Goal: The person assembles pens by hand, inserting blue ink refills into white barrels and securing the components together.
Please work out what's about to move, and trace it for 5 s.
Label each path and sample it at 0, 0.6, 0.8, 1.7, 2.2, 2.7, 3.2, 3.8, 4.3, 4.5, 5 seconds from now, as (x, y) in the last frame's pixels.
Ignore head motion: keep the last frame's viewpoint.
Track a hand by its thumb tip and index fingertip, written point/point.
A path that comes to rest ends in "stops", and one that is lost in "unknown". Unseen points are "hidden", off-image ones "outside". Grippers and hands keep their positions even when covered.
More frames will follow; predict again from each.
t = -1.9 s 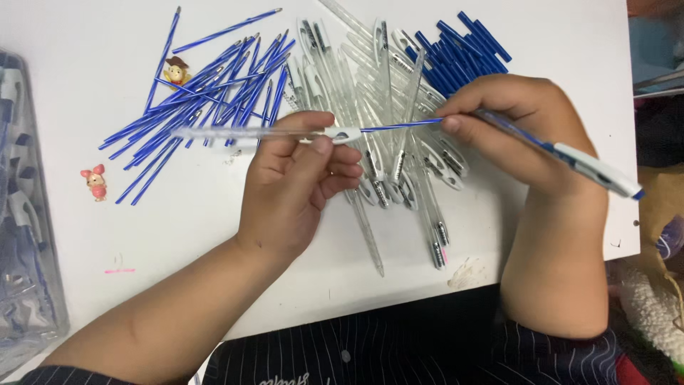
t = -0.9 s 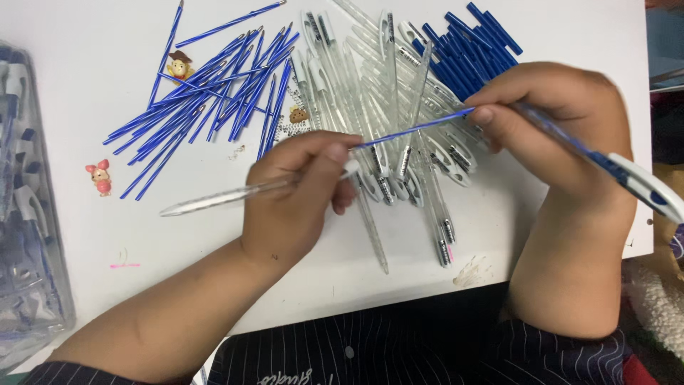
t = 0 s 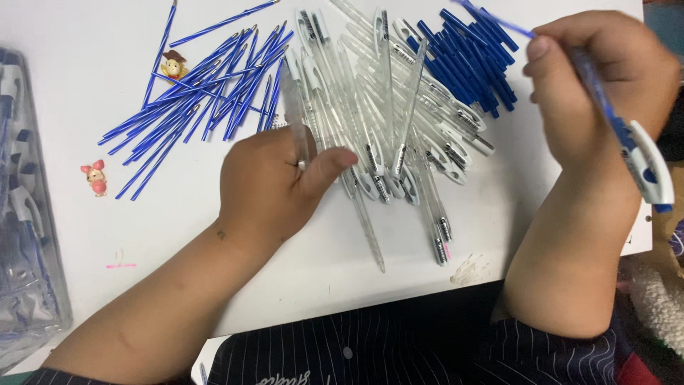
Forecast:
blue and white pen: (620, 128) (507, 190) (420, 235) (465, 190) (456, 196) (478, 149) (501, 167) (494, 148) (494, 162) (557, 189) (526, 207)
clear pen barrel with white clip: (296, 120) (316, 124) stops
blue ink refill: (502, 21) (407, 63) (293, 115) (258, 140) stops
clear pen barrel with white clip: (385, 67) (385, 67) (385, 67) (385, 67) (385, 67) (385, 67) (385, 67) (385, 67) outside (401, 10) (401, 10)
clear pen with white clip: hidden hidden hidden hidden hidden hidden (415, 178) (379, 166) (381, 175) (378, 168) (369, 173)
dark blue pen plunger: hidden hidden hidden hidden hidden hidden (458, 128) (409, 112) (413, 124) (400, 112) (395, 114)
left hand: (347, 156)/(299, 184) (356, 161)/(342, 145) (299, 122)/(315, 133) (353, 169)/(319, 203) (153, 156)/(165, 143) outside (400, 196)/(415, 201) (373, 184)/(385, 180) (363, 186)/(392, 190) (357, 178)/(389, 185) (358, 184)/(392, 179)
right hand: (535, 38)/(538, 40) (451, 86)/(447, 83) (352, 165)/(349, 154) (434, 85)/(435, 87) (423, 97)/(418, 83) (466, 53)/(454, 58) (468, 89)/(482, 30) (468, 60)/(460, 13) (463, 80)/(443, 35) (526, 126)/(449, 82) (419, 157)/(432, 129)

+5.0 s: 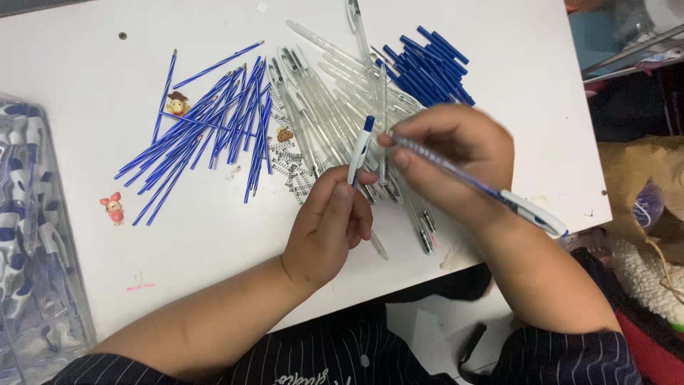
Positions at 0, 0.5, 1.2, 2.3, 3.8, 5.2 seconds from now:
blue and white pen: (479, 186) (440, 208) (430, 195) (506, 145) (465, 134) (432, 191)
clear pen with white clip: (353, 176) (348, 173) (344, 165) (370, 184) (363, 189) (339, 185)
dark blue pen plunger: (369, 124) (360, 121) (347, 119) (402, 124) (384, 117) (346, 121)
left hand: (344, 187)/(374, 180) (339, 184)/(371, 168) (339, 180)/(357, 159) (361, 191)/(378, 193) (372, 193)/(376, 178) (356, 178)/(338, 132)
right hand: (391, 156)/(398, 133) (362, 185)/(360, 169) (357, 172)/(351, 158) (420, 94)/(389, 117) (400, 117)/(383, 122) (357, 174)/(356, 159)

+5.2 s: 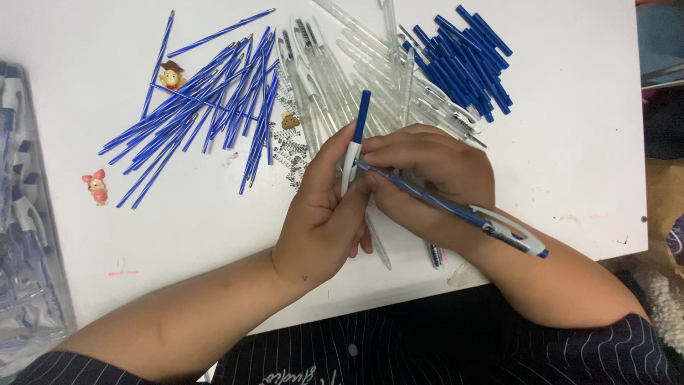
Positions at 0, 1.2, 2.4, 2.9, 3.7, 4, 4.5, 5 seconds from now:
blue and white pen: (454, 210) (496, 91) (504, 224) (639, 143) (485, 214) (473, 225) (412, 203) (368, 243)
clear pen with white clip: (347, 190) (363, 233) (424, 220) (561, 97) (430, 112) stops
dark blue pen plunger: (362, 115) (454, 43) hidden hidden hidden hidden hidden hidden
blue ink refill: hidden (367, 241) (395, 209) (411, 194) (368, 198) (374, 211) (423, 261) (207, 121)
left hand: (368, 182)/(353, 126) (354, 182)/(370, 185) (360, 179)/(388, 190) (379, 216)/(401, 198) (371, 215)/(368, 234) (391, 212)/(366, 239) (390, 254)/(401, 245) (220, 122)/(206, 120)
right hand: (369, 178)/(370, 162) (445, 67)/(446, 28) (418, 231)/(411, 223) (594, 97)/(577, 72) (389, 213)/(377, 168) (381, 220)/(374, 194) (363, 149)/(364, 143) (330, 173)/(304, 181)

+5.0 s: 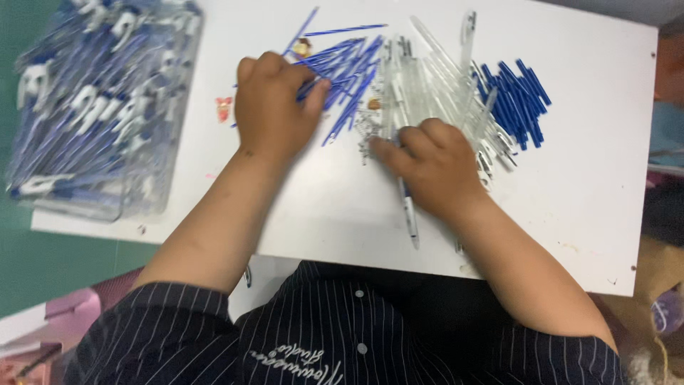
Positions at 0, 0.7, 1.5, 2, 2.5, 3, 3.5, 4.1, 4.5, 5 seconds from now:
blue and white pen: (407, 203) (680, 372) outside (644, 332) (497, 233) (488, 232) (486, 236) (541, 249) (553, 243) (550, 189)
clear pen with white clip: hidden hidden hidden (445, 154) (431, 164) (435, 170) (433, 180) (445, 206) (443, 207) (429, 196)
dark blue pen plunger: hidden hidden hidden (476, 113) (448, 127) (466, 138) (462, 147) (492, 185) (508, 186) (489, 144)
left hand: (325, 83)/(313, 80) (98, 134)/(111, 101) unknown
right hand: (393, 142)/(374, 141) outside outside outside (472, 185)/(483, 165) (444, 188)/(457, 177) (445, 191)/(457, 183) (524, 192)/(489, 164) (554, 177)/(520, 174) (520, 118)/(493, 126)

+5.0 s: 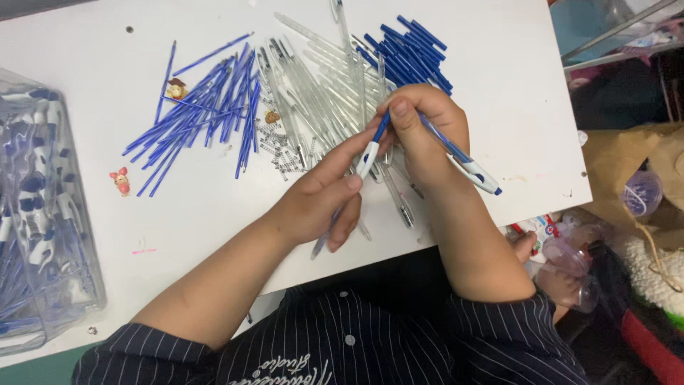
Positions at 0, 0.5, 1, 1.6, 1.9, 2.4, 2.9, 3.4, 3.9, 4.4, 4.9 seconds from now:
blue and white pen: (454, 150) (429, 167) (424, 169) (460, 153) (488, 98) (436, 86) (448, 183) (583, 126) (461, 71) (412, 95) (436, 96)
clear pen with white clip: (347, 198) (321, 180) (324, 183) (339, 197) (336, 186) (324, 192) (398, 146) (538, 44) (436, 63) (366, 91) (341, 107)
dark blue pen plunger: (383, 126) (358, 102) (361, 107) (387, 126) (454, 53) (417, 41) hidden hidden hidden hidden hidden
blue ink refill: (333, 219) (316, 189) (319, 192) (330, 209) (333, 198) (329, 198) (377, 150) (367, 141) (336, 115) (330, 112) (337, 119)
left hand: (356, 178)/(377, 127) (334, 151)/(359, 110) (335, 154)/(361, 111) (352, 178)/(376, 132) (346, 160)/(364, 124) (303, 126)/(319, 135) (330, 144)/(337, 147) (352, 165)/(362, 164) (326, 158)/(339, 152) stops
right hand: (396, 93)/(381, 106) (368, 150)/(363, 130) (359, 148)/(357, 140) (395, 112)/(390, 114) (447, 56)/(453, 51) (419, 56)/(415, 35) (396, 147)/(398, 130) (561, 34)/(544, 31) (427, 55)/(438, 53) (369, 74)/(376, 66) (362, 53)/(369, 67)

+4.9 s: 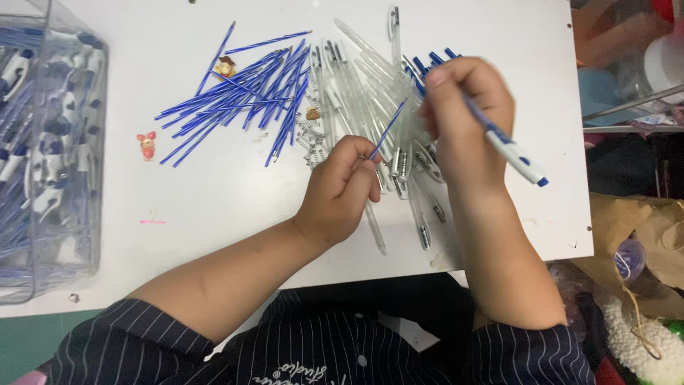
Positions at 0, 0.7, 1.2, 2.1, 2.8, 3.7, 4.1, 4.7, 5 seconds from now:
blue and white pen: (494, 130) (341, 198) (354, 188) (409, 167) (445, 175) (403, 176) (402, 178) (415, 169) (429, 169)
blue ink refill: (385, 134) (290, 116) hidden hidden hidden hidden hidden hidden hidden
blue and white pen: hidden hidden hidden outside (329, 158) (330, 151) (332, 149) (332, 151) (350, 173)
left hand: (365, 166)/(376, 165) (296, 115)/(278, 86) (271, 143)/(254, 112) outside (334, 120)/(348, 112) (330, 120)/(355, 102) (328, 127)/(350, 111) (330, 119)/(351, 108) (359, 140)/(371, 147)
right hand: (431, 77)/(432, 91) (328, 166)/(325, 151) (331, 147)/(337, 131) (389, 104)/(385, 105) (409, 139)/(360, 120) (342, 155)/(349, 145) (342, 152)/(349, 143) (362, 139)/(361, 132) (385, 118)/(368, 116)

